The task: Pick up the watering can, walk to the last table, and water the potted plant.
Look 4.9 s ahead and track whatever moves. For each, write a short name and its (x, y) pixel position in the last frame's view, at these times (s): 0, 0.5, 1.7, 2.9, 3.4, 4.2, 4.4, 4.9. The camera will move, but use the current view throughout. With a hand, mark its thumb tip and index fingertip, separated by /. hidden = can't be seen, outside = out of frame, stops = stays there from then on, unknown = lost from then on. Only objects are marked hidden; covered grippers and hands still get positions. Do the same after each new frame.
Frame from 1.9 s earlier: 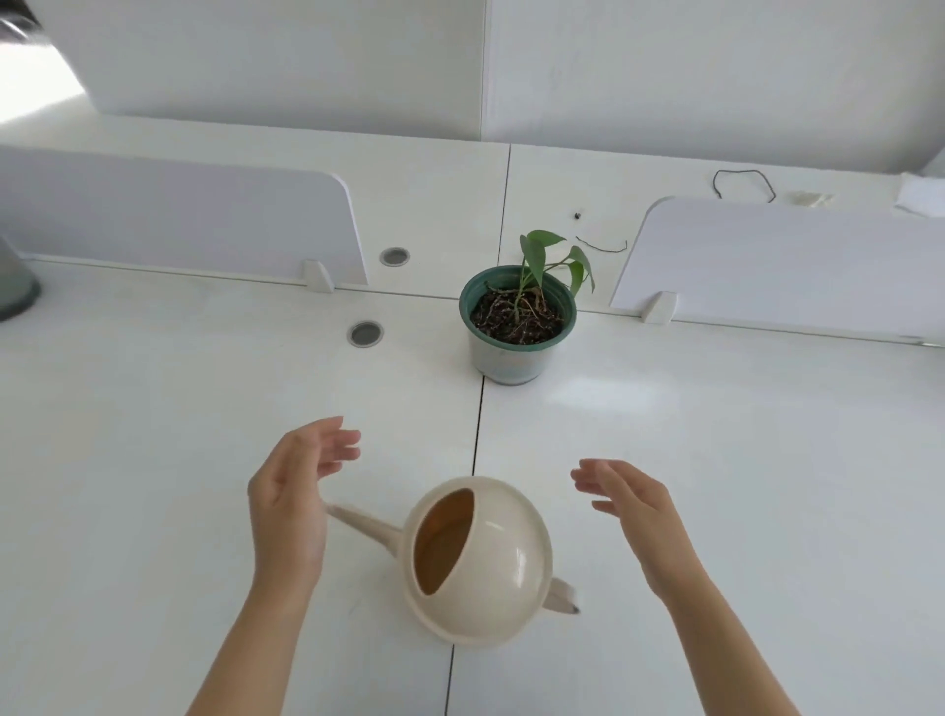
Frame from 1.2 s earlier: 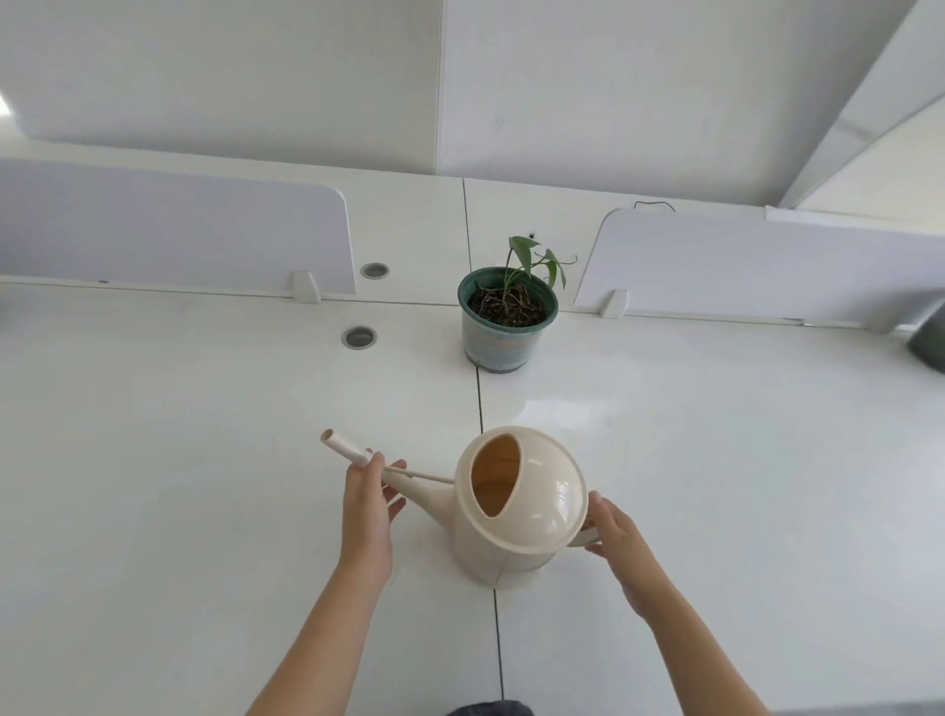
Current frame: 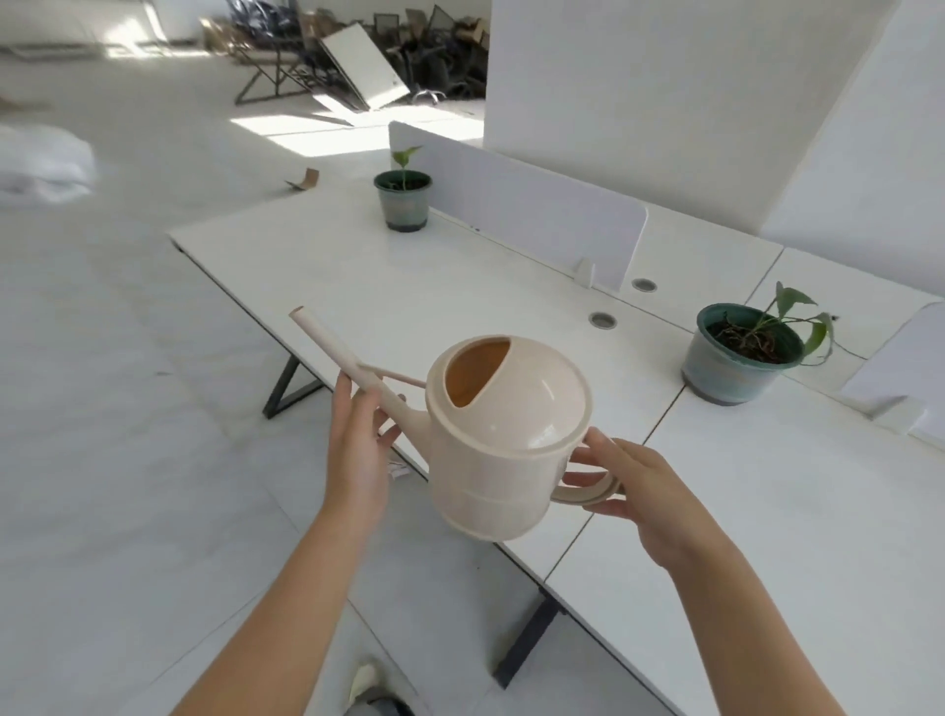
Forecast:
cream watering can: (502, 437) (246, 398) (242, 221) (318, 182) (327, 177) (336, 175) (328, 186) (308, 209)
left hand: (384, 383)/(385, 364) (131, 374)/(99, 341) (190, 205)/(183, 196) (331, 170)/(342, 179) (347, 172)/(345, 170) (361, 173)/(355, 174) (349, 179)/(360, 189) (310, 194)/(316, 196)
right hand: (584, 427)/(560, 450) (310, 374)/(316, 406) (246, 199)/(277, 236) (295, 160)/(287, 158) (307, 154)/(298, 146) (311, 152)/(299, 135) (302, 163)/(292, 144) (293, 208)/(287, 196)

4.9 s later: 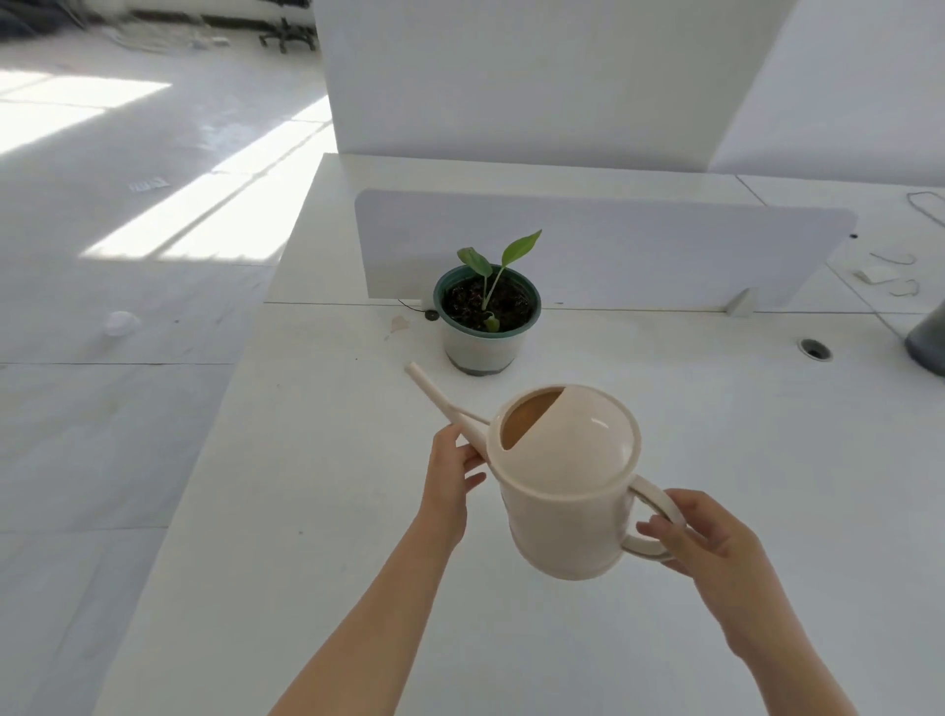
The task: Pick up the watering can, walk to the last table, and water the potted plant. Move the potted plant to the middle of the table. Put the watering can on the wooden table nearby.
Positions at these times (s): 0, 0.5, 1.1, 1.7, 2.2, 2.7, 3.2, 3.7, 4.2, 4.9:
cream watering can: (565, 478) (494, 500) (459, 498) (459, 498) (459, 498) (459, 498) (459, 498) (459, 498) (463, 500) outside
left hand: (465, 431)/(494, 429) (378, 470)/(393, 454) (348, 505)/(363, 498) (420, 294)/(411, 295) (443, 287)/(452, 284) (444, 295)/(435, 285) (394, 320)/(403, 305) (272, 516)/(285, 492) (319, 469)/(317, 442) (548, 583)/(583, 576)
right hand: (647, 525)/(639, 516) (570, 538)/(565, 533) (538, 518)/(535, 499) (535, 314)/(532, 301) (536, 283)/(545, 283) (517, 303)/(531, 296) (541, 331)/(542, 322) (540, 509)/(531, 486) (542, 514)/(524, 492) outside

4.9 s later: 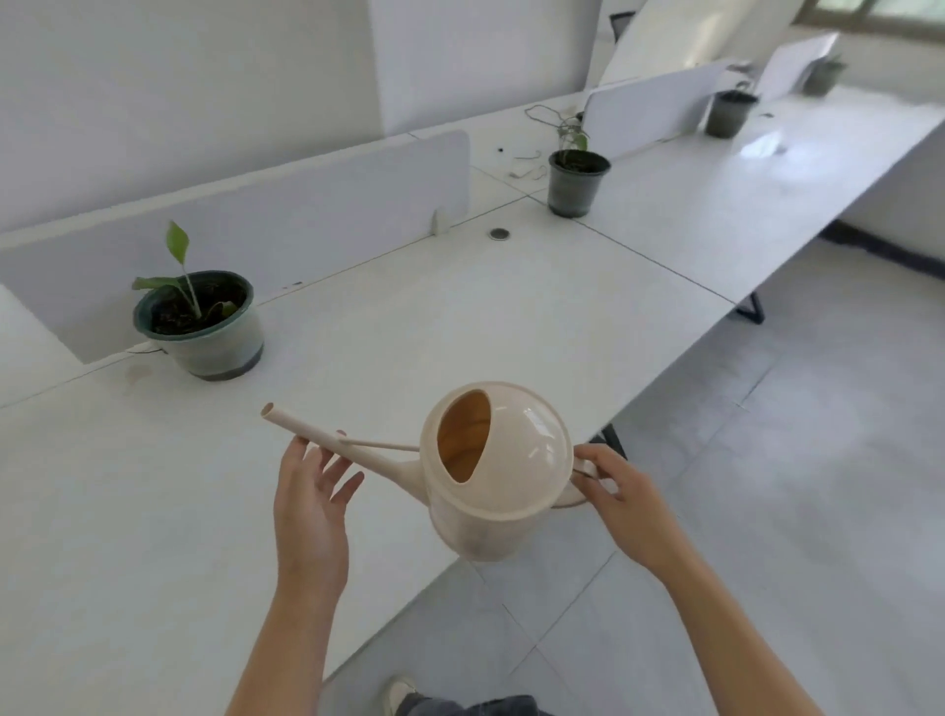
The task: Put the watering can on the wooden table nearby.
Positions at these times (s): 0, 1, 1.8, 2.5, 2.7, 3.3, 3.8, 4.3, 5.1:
cream watering can: (493, 468) outside outside outside outside outside outside outside outside
left hand: (313, 439)/(329, 417) outside outside outside outside outside outside outside outside
right hand: (570, 471)/(555, 457) outside outside outside outside outside outside outside outside

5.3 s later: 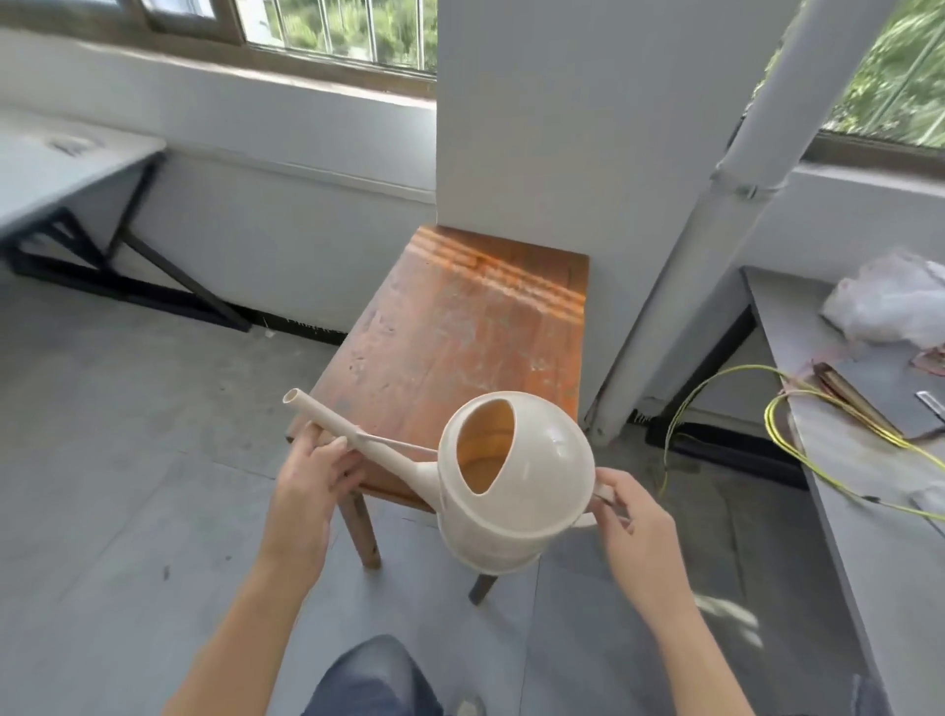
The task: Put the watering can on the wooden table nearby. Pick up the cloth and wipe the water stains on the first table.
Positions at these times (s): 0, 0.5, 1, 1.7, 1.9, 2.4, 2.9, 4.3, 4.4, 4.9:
cream watering can: (511, 480) (505, 334) (505, 235) (506, 224) (505, 225) (510, 224) (510, 224) hidden hidden hidden
left hand: (352, 438)/(367, 423) (389, 299)/(395, 285) (424, 205)/(428, 198) (436, 202)/(432, 192) (435, 203)/(430, 196) (408, 266)/(417, 269) (357, 398)/(361, 400) outside outside outside
right hand: (591, 502)/(575, 473) (567, 355)/(554, 336) (553, 243)/(546, 238) (551, 229)/(546, 224) (547, 231)/(548, 224) (547, 270)/(560, 258) (508, 377)/(510, 379) outside outside outside

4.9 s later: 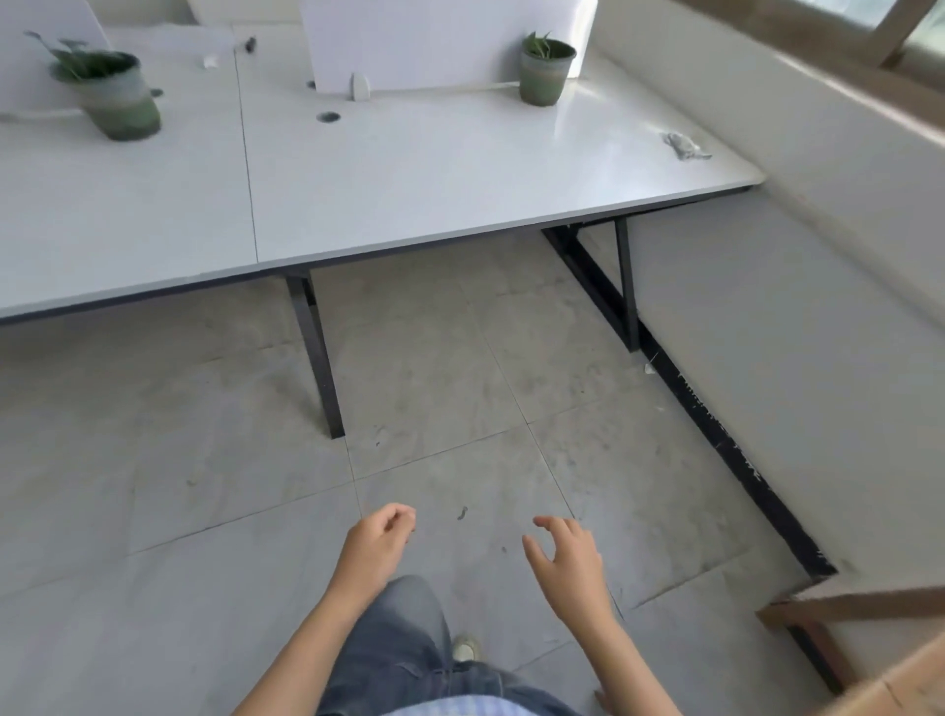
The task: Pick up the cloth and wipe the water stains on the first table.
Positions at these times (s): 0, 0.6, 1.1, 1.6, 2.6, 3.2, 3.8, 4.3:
small grey cloth: (685, 146) (685, 146) (685, 146) (685, 146) (665, 138) (561, 131) (609, 129) (508, 105)
left hand: (415, 512)/(418, 531) (479, 279)/(488, 282) (532, 260)/(537, 263) (634, 201)/(645, 199) (568, 157)/(548, 171) (559, 160)/(541, 169) (559, 161)/(541, 168) (560, 163)/(542, 159)
right hand: (527, 529)/(532, 511) (562, 332)/(569, 331) (600, 285)/(602, 290) (693, 224)/(692, 229) (648, 136)/(655, 132) (570, 140)/(557, 139) (600, 132)/(600, 140) (510, 116)/(499, 111)

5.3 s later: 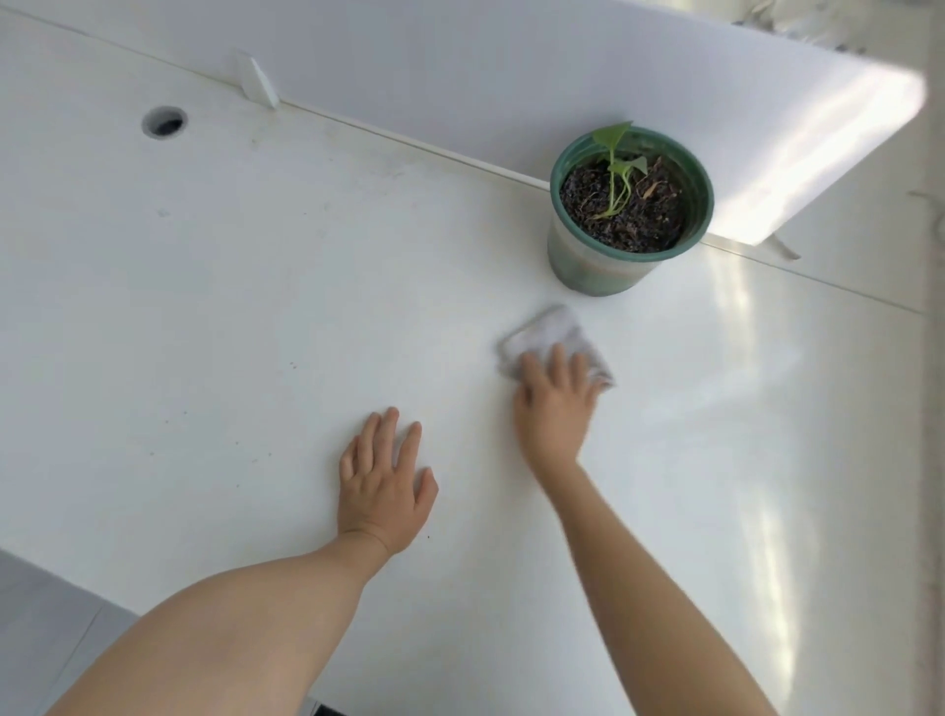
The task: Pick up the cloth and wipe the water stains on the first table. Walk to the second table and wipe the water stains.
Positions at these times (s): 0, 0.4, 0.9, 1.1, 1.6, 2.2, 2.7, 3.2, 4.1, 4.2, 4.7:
small grey cloth: (554, 350) (497, 429) (616, 587) (680, 640) outside outside outside outside outside outside outside
left hand: (419, 469)/(407, 427) (420, 471)/(407, 434) (423, 471)/(414, 440) (421, 462)/(412, 417) (300, 607)/(331, 547) outside outside outside outside outside outside
right hand: (528, 393)/(524, 371) (507, 452)/(488, 449) (623, 578)/(600, 553) (714, 623)/(685, 575) outside outside outside outside outside outside outside

